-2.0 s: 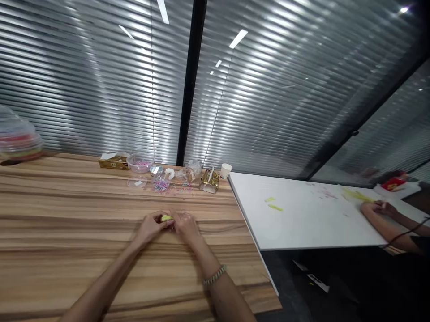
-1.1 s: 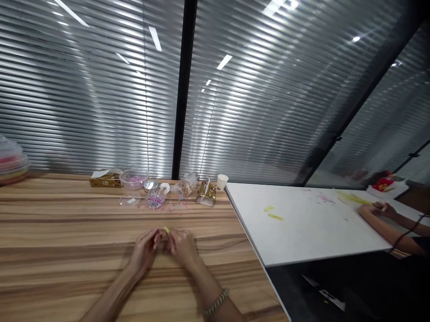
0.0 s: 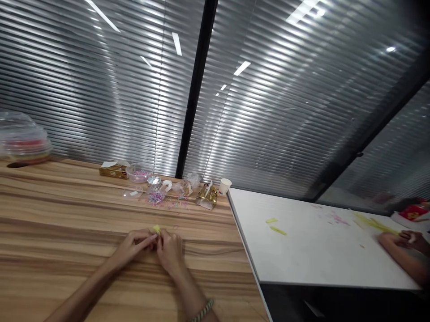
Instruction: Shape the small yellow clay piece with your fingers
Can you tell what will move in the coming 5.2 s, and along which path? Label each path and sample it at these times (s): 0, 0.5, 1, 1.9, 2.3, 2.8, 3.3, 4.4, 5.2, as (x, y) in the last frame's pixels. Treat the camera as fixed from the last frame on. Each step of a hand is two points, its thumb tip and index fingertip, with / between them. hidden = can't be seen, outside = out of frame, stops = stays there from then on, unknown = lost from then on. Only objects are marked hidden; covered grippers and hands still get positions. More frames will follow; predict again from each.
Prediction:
small yellow clay piece: (157, 229) (162, 225) (153, 233) (161, 229) (161, 231) (162, 231) (176, 221) (161, 232) (159, 235)
left hand: (156, 239)/(152, 251) (158, 233)/(154, 246) (155, 226)/(153, 234) (154, 225)/(158, 227) (154, 221)/(164, 226) (161, 233)/(164, 241) (148, 221)/(151, 220) (163, 233)/(164, 231) (161, 238)/(163, 232)
right hand: (161, 238)/(158, 237) (165, 229)/(162, 232) (161, 238)/(155, 233) (167, 233)/(160, 231) (167, 235)/(163, 229) (168, 235)/(162, 236) (176, 225)/(172, 232) (168, 229)/(166, 225) (171, 228)/(168, 230)

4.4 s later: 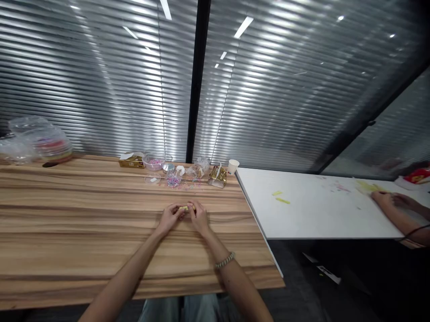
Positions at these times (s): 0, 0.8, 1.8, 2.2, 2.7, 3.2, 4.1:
small yellow clay piece: (184, 207) (183, 210) (181, 204) (185, 206) (180, 198) (170, 195) (176, 198)
left hand: (186, 208)/(187, 207) (186, 212)/(185, 207) (180, 206)/(178, 202) (184, 208)/(183, 203) (178, 204)/(175, 199) (172, 201)/(166, 195) (176, 203)/(174, 198)
right hand: (190, 205)/(187, 202) (192, 204)/(189, 206) (185, 207)/(185, 204) (190, 205)/(190, 205) (186, 206)/(188, 196) (180, 216)/(180, 209) (181, 218)/(179, 219)

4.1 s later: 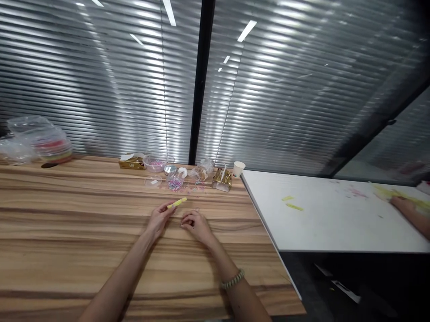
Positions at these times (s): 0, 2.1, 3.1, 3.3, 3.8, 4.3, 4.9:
pair of yellow strips: (292, 204) (292, 204) (287, 198) (284, 200) (276, 205) (265, 211) (235, 214)
left hand: (176, 208)/(174, 202) (198, 206)/(196, 204) (202, 208)/(200, 208) (201, 208)/(201, 209) (201, 208)/(202, 209) (203, 209)/(202, 210) (199, 201)/(199, 203)
right hand: (181, 225)/(180, 226) (196, 206)/(194, 208) (286, 206)/(292, 200) (284, 204)/(282, 195) (278, 206)/(276, 203) (257, 212)/(258, 208) (201, 207)/(195, 205)

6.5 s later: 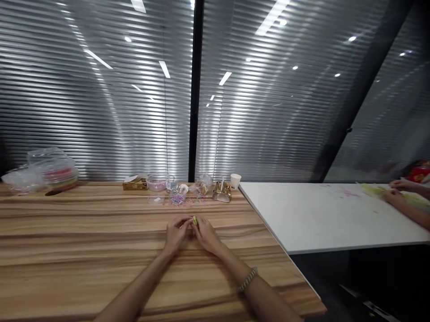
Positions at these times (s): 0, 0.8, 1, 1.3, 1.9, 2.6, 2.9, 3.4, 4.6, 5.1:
pair of yellow strips: (195, 221) (197, 220) (199, 220) (198, 221) (198, 224) (200, 224) (203, 221) (205, 219) (201, 222) (203, 216)
left hand: (191, 220)/(192, 219) (193, 219)/(192, 219) (193, 221)/(192, 220) (193, 220)/(193, 222) (194, 221)/(193, 224) (195, 222)/(191, 227) (196, 222)/(192, 226) (198, 227)/(194, 233) (187, 218)/(190, 215) (186, 219)/(188, 212)
right hand: (193, 224)/(191, 223) (192, 221)/(192, 227) (191, 222)/(193, 226) (191, 225)/(194, 227) (191, 226)/(192, 229) (192, 225)/(194, 230) (193, 225)/(194, 226) (196, 223)/(197, 224) (195, 227)/(198, 232) (198, 217)/(198, 209)

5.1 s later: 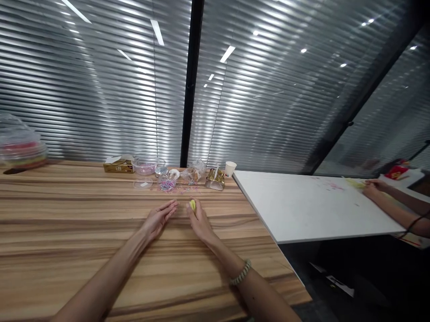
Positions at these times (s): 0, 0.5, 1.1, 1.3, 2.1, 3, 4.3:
pair of yellow strips: (193, 206) (181, 214) (178, 216) (177, 216) (183, 209) (187, 205) (180, 211)
left hand: (174, 208)/(176, 202) (182, 213)/(182, 208) (184, 218)/(184, 211) (184, 219)/(185, 213) (188, 215)/(189, 222) (187, 215)/(189, 217) (181, 213)/(179, 217)
right hand: (187, 207)/(188, 198) (185, 219)/(177, 209) (184, 220)/(179, 212) (184, 219)/(180, 213) (188, 212)/(184, 211) (190, 210)/(187, 205) (185, 215)/(180, 213)

